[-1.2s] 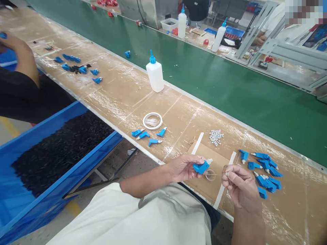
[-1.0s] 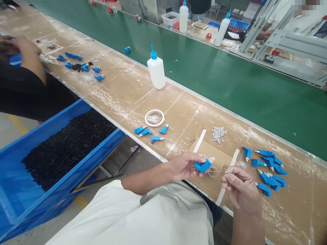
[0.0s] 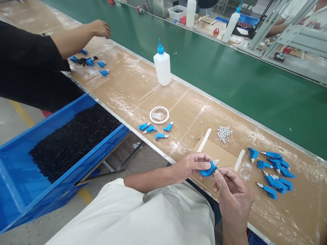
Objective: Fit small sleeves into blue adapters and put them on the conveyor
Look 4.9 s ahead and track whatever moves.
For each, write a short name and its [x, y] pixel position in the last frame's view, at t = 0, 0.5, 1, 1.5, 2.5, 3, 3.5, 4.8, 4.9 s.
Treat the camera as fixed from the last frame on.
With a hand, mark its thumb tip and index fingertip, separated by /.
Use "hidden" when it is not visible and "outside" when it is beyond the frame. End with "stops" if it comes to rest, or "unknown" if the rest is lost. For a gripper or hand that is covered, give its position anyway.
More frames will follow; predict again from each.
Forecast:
blue adapter with white tip: [209, 169] [203, 166] [201, 166] [201, 169] [227, 106] [233, 93] stops
left hand: [215, 165]/[212, 167] [214, 165]/[211, 167] [214, 166]/[210, 167] [217, 170]/[213, 171] [230, 91]/[225, 91] [229, 120]/[227, 122] unknown

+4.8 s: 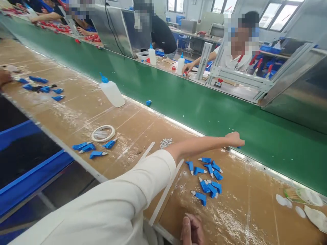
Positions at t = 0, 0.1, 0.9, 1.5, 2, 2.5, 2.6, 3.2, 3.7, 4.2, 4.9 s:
blue adapter with white tip: [222, 143] [220, 141] [93, 147] [89, 147] [100, 153] [104, 159] [103, 158] [102, 157] [100, 151] [99, 149] [102, 148]
thin wooden toothpick: [147, 183] [147, 183] [147, 177] [140, 179] [154, 175] [143, 173] [143, 172] [142, 171] [144, 177] stops

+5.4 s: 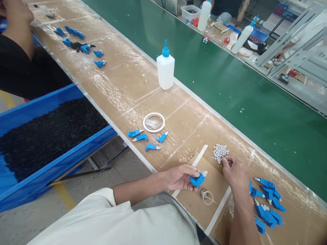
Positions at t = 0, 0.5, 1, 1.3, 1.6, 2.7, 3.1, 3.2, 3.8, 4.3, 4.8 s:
blue adapter with white tip: [198, 180] [199, 178] [200, 179] [201, 178] [201, 180] [197, 179] [201, 184] [199, 184] [202, 186] stops
small grey sleeve: [223, 157] [227, 167] [223, 186] [221, 188] [218, 187] [212, 190] [213, 193] [214, 195] [217, 199] [212, 191] [209, 188]
left hand: [200, 176]/[199, 179] [200, 175]/[199, 179] [202, 175]/[201, 178] [204, 175]/[203, 177] [205, 176]/[202, 179] [200, 175]/[199, 178] [203, 180]/[202, 183] [204, 181]/[202, 184] [206, 183]/[204, 185] [210, 186]/[207, 186] [210, 187]/[207, 186]
right hand: [224, 158]/[222, 162] [226, 165]/[226, 166] [223, 189]/[223, 182] [221, 190]/[219, 186] [218, 190]/[217, 187] [214, 191]/[210, 188] [214, 196]/[212, 190] [215, 198]/[213, 192] [218, 202]/[217, 196] [213, 195]/[211, 191] [209, 192]/[208, 189]

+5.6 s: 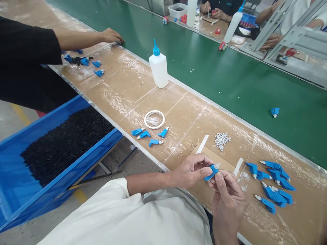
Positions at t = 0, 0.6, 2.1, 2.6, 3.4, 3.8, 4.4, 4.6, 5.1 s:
blue adapter with white tip: [211, 173] [220, 187] [234, 93] [219, 89] stops
blue adapter with white tip: [275, 112] [275, 112] [275, 112] [266, 134] [244, 192] [245, 201] [211, 175] [205, 169] [203, 168]
left hand: [215, 172]/[216, 171] [228, 184]/[221, 182] [233, 92]/[227, 90] [262, 102]/[256, 98] [245, 194]/[242, 183] [244, 189]/[229, 193] [212, 174]/[208, 168] [205, 169]/[201, 162] [204, 168]/[204, 164]
right hand: [217, 174]/[214, 174] [228, 185]/[220, 175] unknown

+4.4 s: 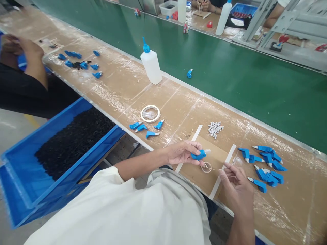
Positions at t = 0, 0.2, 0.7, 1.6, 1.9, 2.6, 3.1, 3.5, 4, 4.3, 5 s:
blue adapter with white tip: [199, 154] [194, 150] [193, 151] [199, 162] [199, 165] [198, 163] [198, 162] [195, 158] [194, 157] [189, 152] [183, 145]
thin wooden toothpick: [208, 168] [208, 168] [208, 168] [217, 171] [214, 170] [211, 168] [210, 168] [207, 167] [206, 166] [205, 163] [205, 163]
left hand: [202, 155]/[200, 151] [196, 152]/[193, 147] [197, 152]/[197, 149] [204, 159]/[202, 165] [204, 161]/[204, 167] [203, 161]/[203, 166] [202, 160]/[202, 164] [198, 156]/[200, 162] [197, 156]/[199, 161] [193, 151]/[193, 155] [188, 146]/[190, 149]
right hand: [219, 170]/[222, 164] [211, 169]/[212, 169] [206, 167]/[203, 167] [227, 177]/[229, 177] [222, 177]/[223, 178] [216, 174]/[215, 175] [219, 175]/[219, 177] [214, 171]/[212, 170] [212, 169]/[211, 166] [223, 151]/[222, 149] [217, 139]/[217, 143]

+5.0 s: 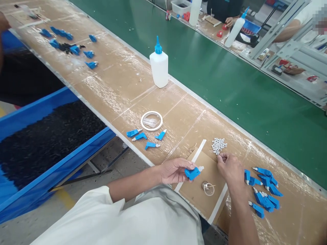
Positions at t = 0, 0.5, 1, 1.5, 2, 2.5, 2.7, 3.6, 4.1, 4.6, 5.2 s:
blue adapter with white tip: [193, 173] [193, 173] [200, 183] [201, 185] [202, 187] [201, 188] [201, 188] [202, 190] [204, 198] [202, 199] [201, 200]
small grey sleeve: [219, 155] [224, 168] [238, 191] [230, 190] [213, 192] [206, 189] hidden hidden hidden hidden hidden
left hand: [195, 169]/[194, 171] [194, 168]/[194, 170] [202, 178]/[200, 182] [205, 181]/[202, 183] [208, 184]/[205, 183] [205, 186]/[204, 183] [206, 186]/[205, 183] [208, 189]/[206, 185] [212, 197]/[208, 195] [208, 196]/[206, 194] [208, 196]/[205, 195]
right hand: [219, 156]/[218, 160] [226, 167]/[227, 166] [239, 193]/[234, 189] [232, 194]/[227, 187] [215, 195]/[214, 193] [207, 192]/[208, 191] [207, 193]/[207, 192] [208, 193]/[212, 193] [212, 201]/[209, 187] [209, 203]/[208, 190] [208, 204]/[207, 193]

